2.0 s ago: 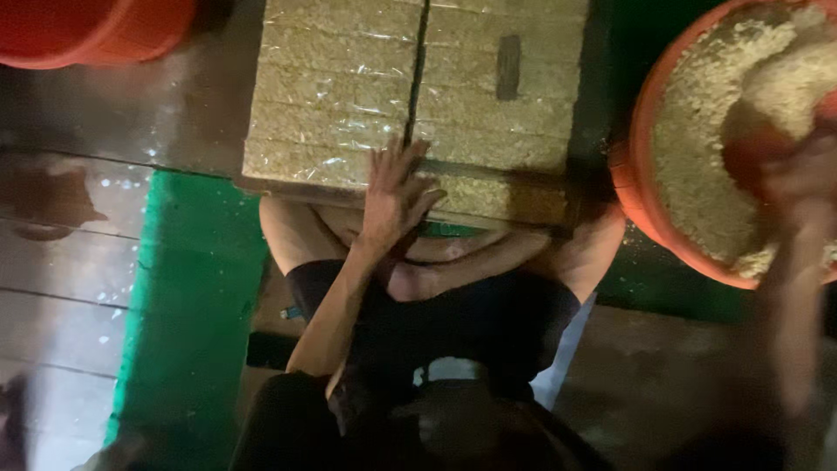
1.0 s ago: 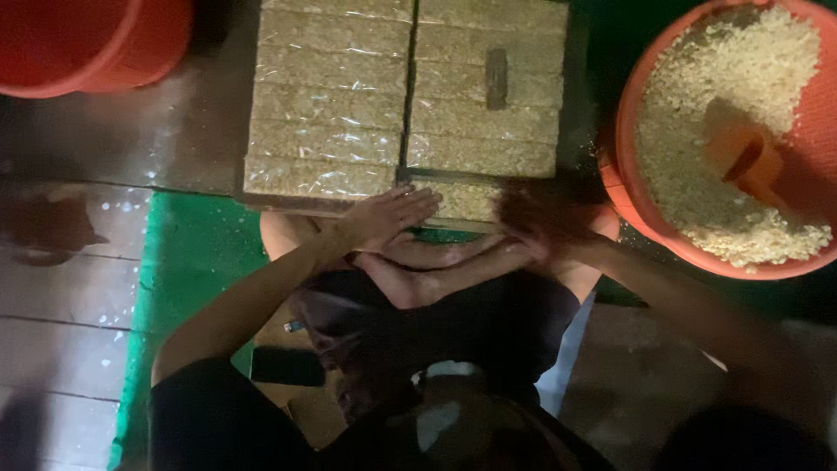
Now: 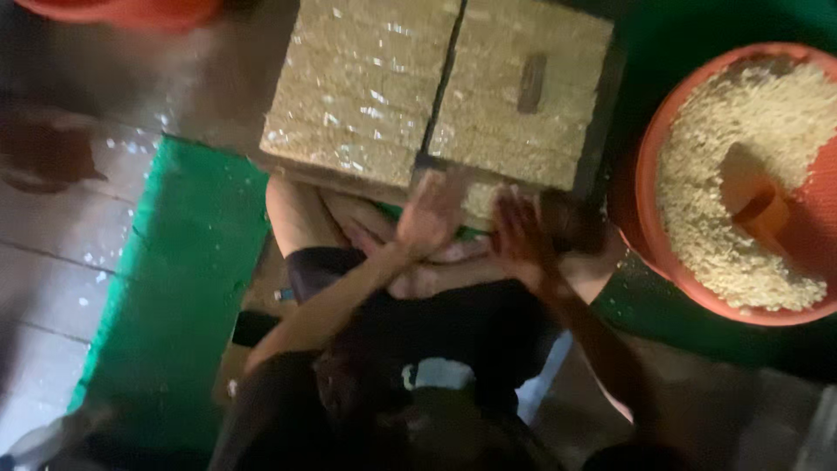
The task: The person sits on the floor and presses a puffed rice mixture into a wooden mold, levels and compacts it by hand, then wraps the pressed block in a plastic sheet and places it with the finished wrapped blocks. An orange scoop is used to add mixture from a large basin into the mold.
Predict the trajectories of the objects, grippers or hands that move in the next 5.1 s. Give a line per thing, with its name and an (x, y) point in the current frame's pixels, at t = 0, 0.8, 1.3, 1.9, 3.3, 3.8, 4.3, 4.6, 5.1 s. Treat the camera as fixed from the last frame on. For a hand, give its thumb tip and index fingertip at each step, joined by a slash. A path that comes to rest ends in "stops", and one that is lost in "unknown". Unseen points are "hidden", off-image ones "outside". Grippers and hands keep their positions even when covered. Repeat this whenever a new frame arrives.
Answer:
clear plastic wrapping sheet: (488, 201) hidden hidden (485, 204) (496, 225) (526, 238) (503, 233) stops
left hand: (459, 212)/(463, 178) (416, 168)/(421, 135) (454, 178)/(472, 156) (449, 219)/(465, 207) (480, 259)/(498, 238) (536, 265)/(533, 219) (559, 250)/(572, 226) (531, 266)/(554, 245) (529, 261)/(544, 243)

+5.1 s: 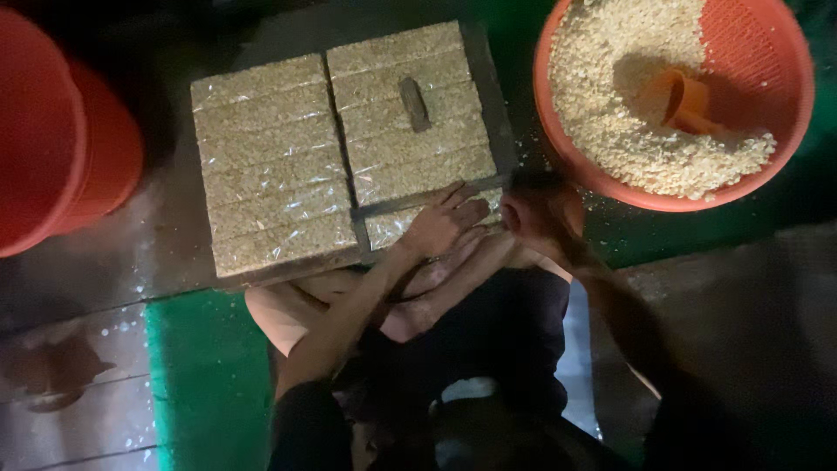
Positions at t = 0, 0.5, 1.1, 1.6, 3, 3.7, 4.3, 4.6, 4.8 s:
rectangular wooden mold frame: (433, 218) (433, 218) (433, 218) (433, 218) (421, 210) (437, 252) outside hidden hidden
small dark wooden block: (415, 103) (415, 103) (415, 103) (437, 146) hidden (391, 264) (414, 235) (429, 216) (279, 190)
left hand: (479, 235)/(484, 211) (478, 254)/(481, 224) (359, 269)/(344, 243) (371, 230)/(367, 190) (348, 265)/(332, 254) (368, 286)/(359, 273) (561, 346)/(579, 297) (449, 223)/(446, 179) (296, 194)/(284, 155)
right hand: (508, 208)/(513, 208) (394, 58)/(392, 50) outside (432, 147)/(438, 124) (514, 205)/(521, 192) (512, 262)/(515, 245) (592, 452)/(618, 442) (667, 446)/(703, 449) (735, 321)/(782, 308)

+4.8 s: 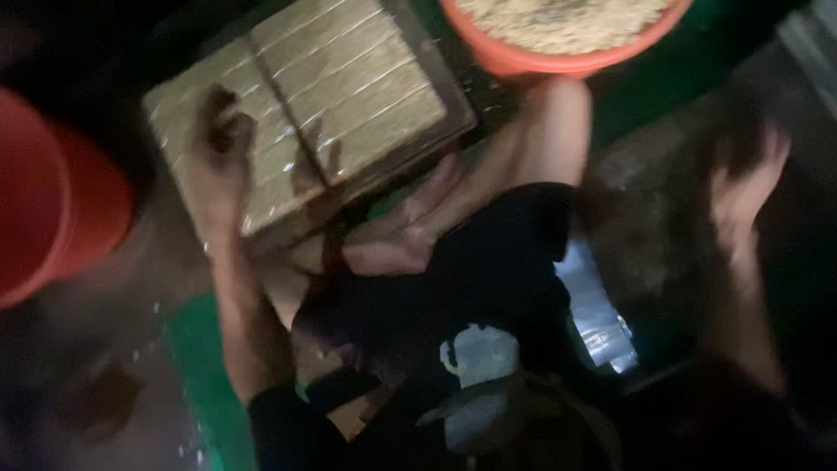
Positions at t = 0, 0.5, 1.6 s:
small dark wooden block: (225, 128) outside hidden
wooden tray of wrapped blocks: (303, 120) (303, 120) (321, 122)
left hand: (242, 129)/(223, 98) outside (161, 180)/(168, 193)
right hand: (707, 149)/(746, 117) (347, 201)/(321, 204) (517, 111)/(513, 91)

